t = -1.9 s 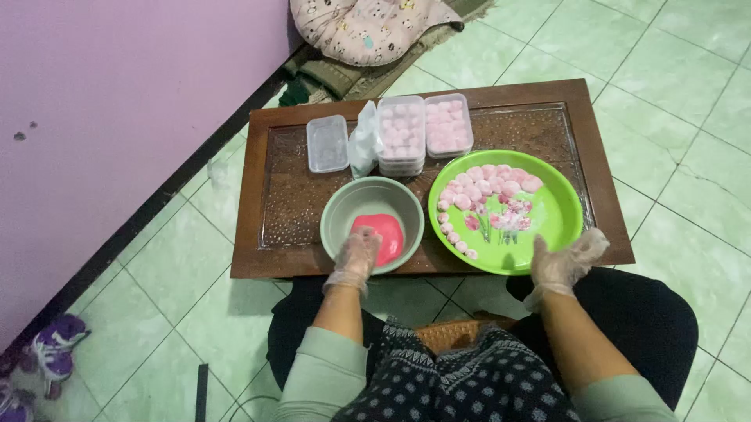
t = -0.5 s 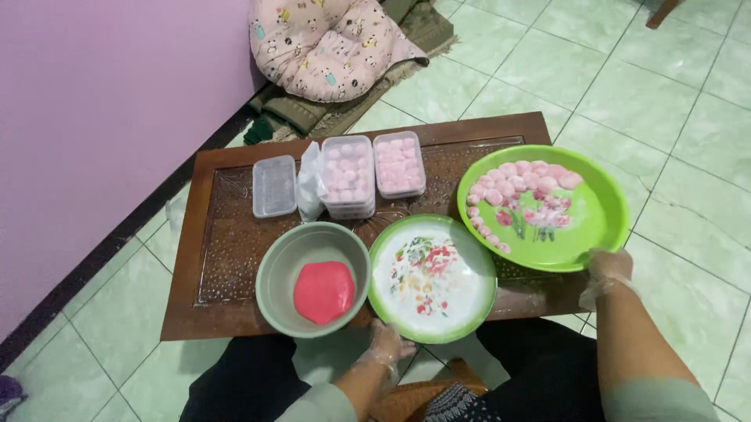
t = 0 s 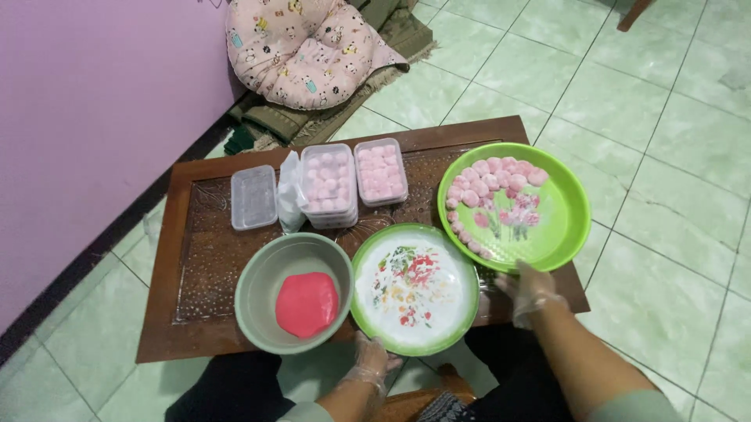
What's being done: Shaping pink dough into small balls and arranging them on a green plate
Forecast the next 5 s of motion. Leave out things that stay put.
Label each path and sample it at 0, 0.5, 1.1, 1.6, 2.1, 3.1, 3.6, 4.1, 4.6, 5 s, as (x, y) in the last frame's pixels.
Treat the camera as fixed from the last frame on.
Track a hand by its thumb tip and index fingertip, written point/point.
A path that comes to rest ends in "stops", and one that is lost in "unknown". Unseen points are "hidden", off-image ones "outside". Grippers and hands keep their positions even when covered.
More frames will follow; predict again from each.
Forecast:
bright green tray with pink dough balls: (514, 207) (497, 192) (492, 191) (491, 193) (486, 189) stops
white floral plate with green rim: (413, 290) (414, 284) (406, 281) (401, 276) stops
large lump of pink dough: (307, 305) (307, 305) (307, 305) (307, 305) (307, 305) (292, 301) (290, 301) (305, 303) (303, 307) (299, 307)
left hand: (375, 340)/(371, 330) (374, 334)/(365, 320) (379, 332)/(352, 315) (365, 332)/(355, 329) (282, 289)/(281, 280) (235, 318)/(228, 311) (291, 325)/(264, 275) (300, 303)/(300, 290) (292, 302)/(299, 286) (290, 300)/(297, 291)
right hand: (517, 264)/(514, 263) (536, 242)/(537, 241) (508, 251)/(507, 251) (511, 248)/(511, 249) (470, 241)/(486, 225) (257, 322)/(266, 326) (278, 304)/(277, 291) (285, 295)/(275, 288) (294, 299)/(298, 291) (284, 307)/(279, 287)

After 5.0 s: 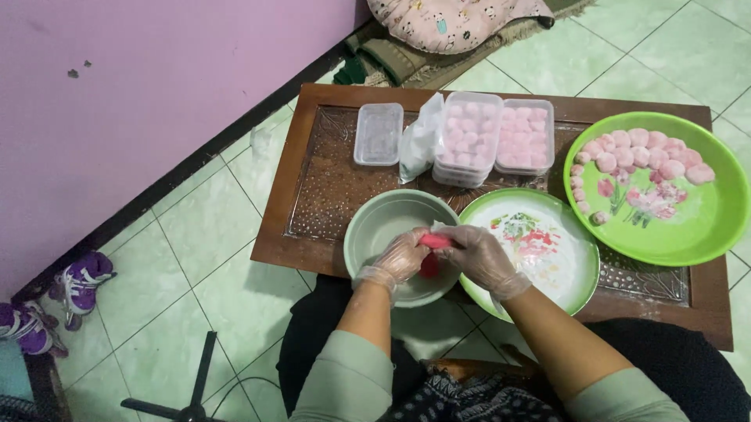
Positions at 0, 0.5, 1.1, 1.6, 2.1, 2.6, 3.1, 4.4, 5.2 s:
small piece of pink dough: (438, 241) (433, 240) (439, 245) (442, 246) (443, 250) hidden hidden (590, 295) (531, 292)
left hand: (429, 247)/(435, 241) (429, 253)/(424, 253) (434, 252)/(432, 268) (436, 252)/(439, 260) (422, 266)/(429, 259) (416, 263)/(431, 251) (424, 256)/(432, 253) (441, 261)/(437, 240) (538, 296)/(522, 276)
right hand: (433, 254)/(432, 233) (442, 236)/(434, 233) (437, 253)/(432, 254) (432, 256)/(426, 248) (428, 261)/(427, 250) (426, 265)/(418, 250) (430, 258)/(442, 260) (578, 302)/(577, 273) (529, 325)/(526, 277)

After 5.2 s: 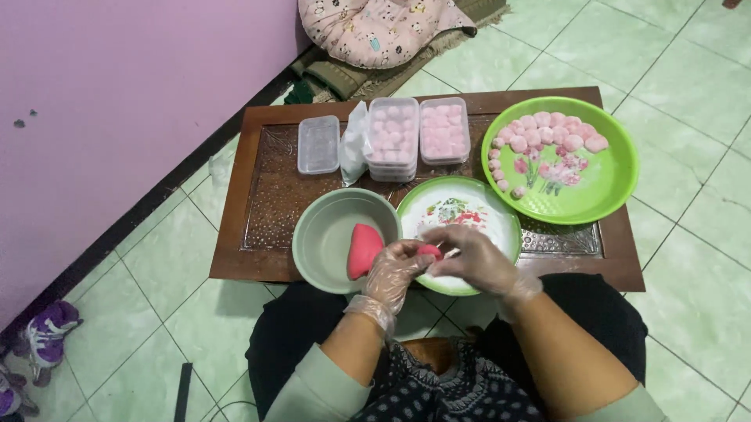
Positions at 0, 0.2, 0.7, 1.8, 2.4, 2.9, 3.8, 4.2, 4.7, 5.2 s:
small piece of pink dough: (429, 251) (433, 247) (444, 238) (444, 246) (448, 248) (441, 246) (457, 236) (450, 247) (443, 251) (444, 245)
left hand: (438, 254)/(429, 242) (435, 248)/(434, 243) (428, 246)/(429, 246) (440, 245)/(439, 237) (451, 273)/(441, 238) (443, 247)/(441, 238) (430, 245)/(430, 245) (449, 257)/(448, 248) stops
right hand: (423, 276)/(421, 238) (435, 252)/(433, 239) (463, 220)/(464, 215) (439, 254)/(440, 237) (437, 265)/(437, 230) (430, 264)/(432, 229) (487, 215)/(485, 219) (446, 243)/(450, 233) (431, 270)/(436, 237) (459, 247)/(445, 232)

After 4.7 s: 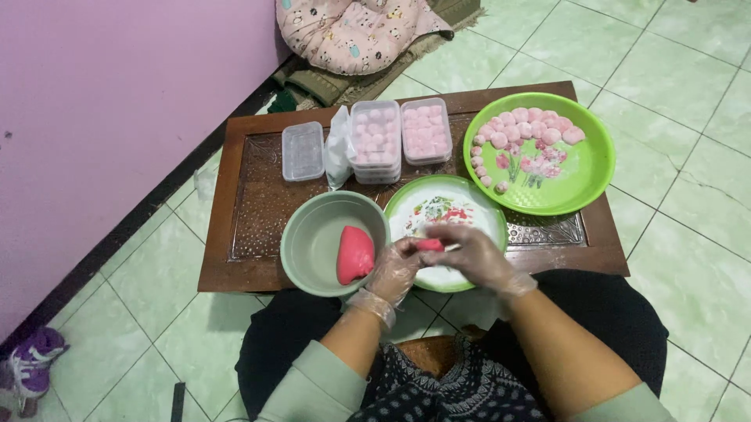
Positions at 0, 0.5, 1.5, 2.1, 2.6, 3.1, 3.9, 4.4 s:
small piece of pink dough: (429, 245) (431, 240) (434, 244) (442, 236) (450, 233) (432, 248) (420, 242) (425, 243)
left hand: (443, 250)/(436, 239) (441, 251)/(432, 238) (446, 252)/(434, 240) (426, 245)/(424, 241) (428, 247)/(424, 242) (427, 247)/(425, 238) (430, 247)/(420, 233) (431, 247)/(426, 238)
right hand: (418, 265)/(422, 232) (446, 240)/(431, 227) (430, 248)/(427, 231) (462, 219)/(458, 212) (478, 208)/(474, 209) (416, 259)/(417, 244) (432, 237)/(431, 209) (435, 247)/(434, 233)

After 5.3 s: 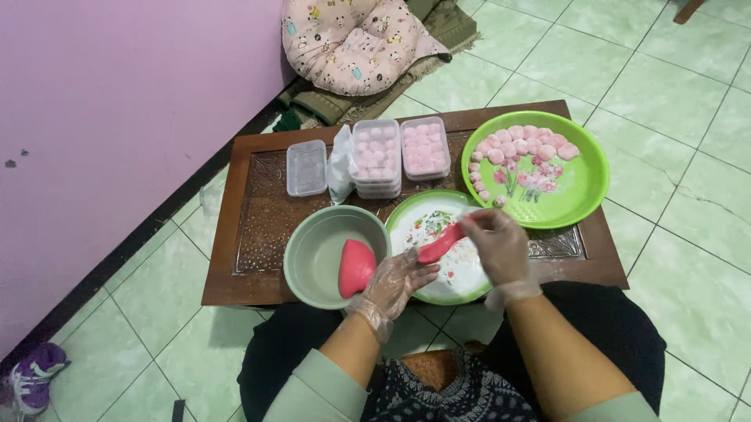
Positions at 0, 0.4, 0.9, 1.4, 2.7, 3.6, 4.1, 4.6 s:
small piece of pink dough: (442, 243) (416, 249) (429, 246) (425, 252) (440, 248) (413, 250) (426, 251) (424, 253)
left hand: (418, 253)/(422, 257) (420, 250)/(421, 246) (429, 259)/(409, 227) (435, 258)/(432, 248) (423, 256)/(424, 257) (413, 252)/(416, 249) (431, 261)/(423, 246) (435, 259)/(425, 250)
right hand: (450, 226)/(462, 220) (435, 251)/(420, 239) (429, 249)/(428, 237) (422, 262)/(422, 233) (461, 226)/(455, 241) (421, 255)/(426, 227) (427, 251)/(431, 241) (422, 262)/(420, 238)

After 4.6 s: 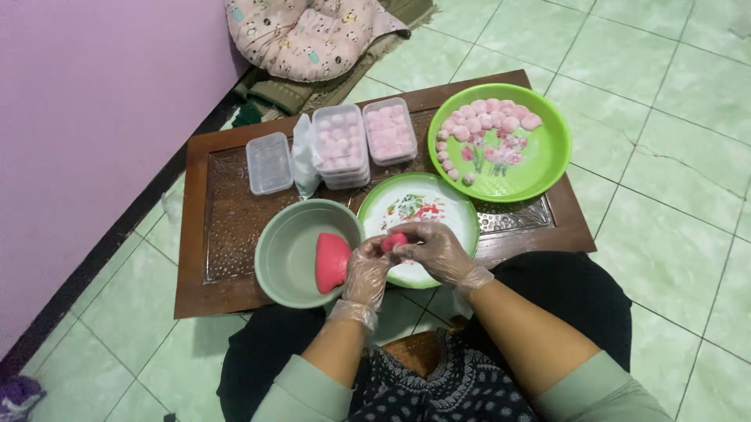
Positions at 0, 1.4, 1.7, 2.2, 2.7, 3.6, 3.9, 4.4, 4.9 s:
small piece of pink dough: (394, 241) (392, 236) (397, 245) (395, 241) (396, 245) (406, 234) (411, 236) (390, 239) (395, 243)
left hand: (406, 246)/(395, 237) (404, 247)/(398, 236) (408, 251)/(401, 243) (396, 242)/(389, 237) (402, 248)/(396, 242) (389, 242)/(391, 242) (400, 249)/(404, 246) (388, 241)/(387, 233) (406, 253)/(394, 230)
right hand: (392, 251)/(389, 227) (384, 251)/(394, 248) (404, 240)/(401, 217) (404, 225)/(405, 223) (393, 257)/(393, 238) (432, 207)/(431, 222) (414, 223)/(433, 220) (408, 221)/(410, 205) (397, 251)/(396, 234)

